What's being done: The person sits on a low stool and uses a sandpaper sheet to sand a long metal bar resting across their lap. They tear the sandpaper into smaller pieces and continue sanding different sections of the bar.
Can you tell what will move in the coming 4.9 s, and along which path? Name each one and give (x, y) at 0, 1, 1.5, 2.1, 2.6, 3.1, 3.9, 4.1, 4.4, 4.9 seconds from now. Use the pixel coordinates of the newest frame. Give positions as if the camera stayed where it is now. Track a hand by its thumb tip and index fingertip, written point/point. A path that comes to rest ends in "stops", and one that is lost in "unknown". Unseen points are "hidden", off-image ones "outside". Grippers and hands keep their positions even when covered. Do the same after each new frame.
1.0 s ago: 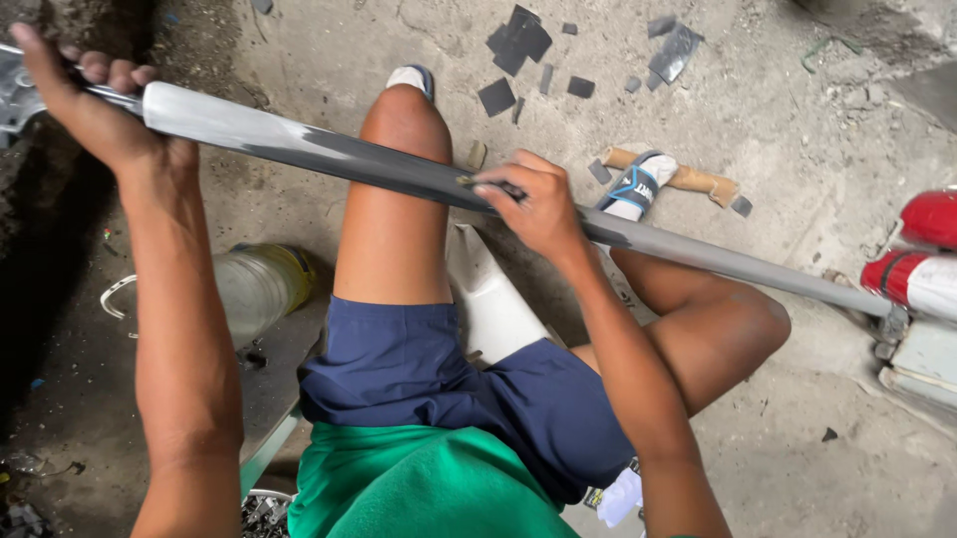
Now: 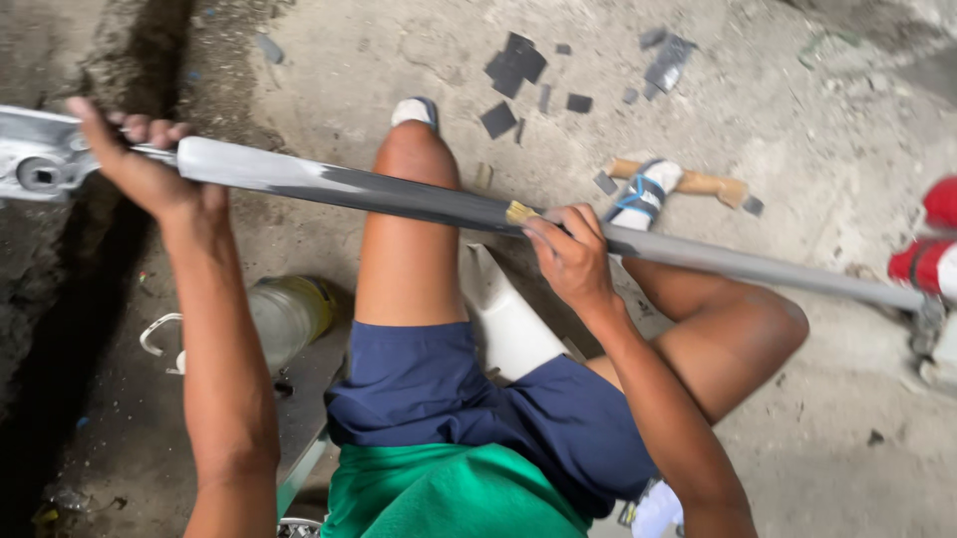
long grey metal bar with end bracket: (422, 202) (444, 196) (438, 198) (430, 194) (436, 198) (437, 199) (411, 208) (392, 212) (418, 208) (447, 200)
small yellowish sandpaper piece: (522, 215) (466, 204) (390, 200) (425, 202) (464, 208) (369, 183) (625, 246) (648, 229) (615, 205) (637, 192)
left hand: (66, 111)/(118, 128) (112, 104)/(159, 119) (94, 107)/(141, 122) (103, 109)/(150, 122) (113, 109)/(160, 122) (107, 101)/(154, 116) (62, 117)/(96, 133) (45, 126)/(76, 133) (62, 125)/(78, 120) (277, 142)/(259, 106)
right hand: (532, 232)/(528, 221) (480, 217)/(459, 196) (422, 210)/(389, 187) (453, 217)/(418, 191) (451, 218)/(458, 197) (372, 185)/(381, 171) (618, 243)/(631, 241) (645, 222)/(658, 222) (621, 199)/(635, 201) (643, 182)/(651, 189)

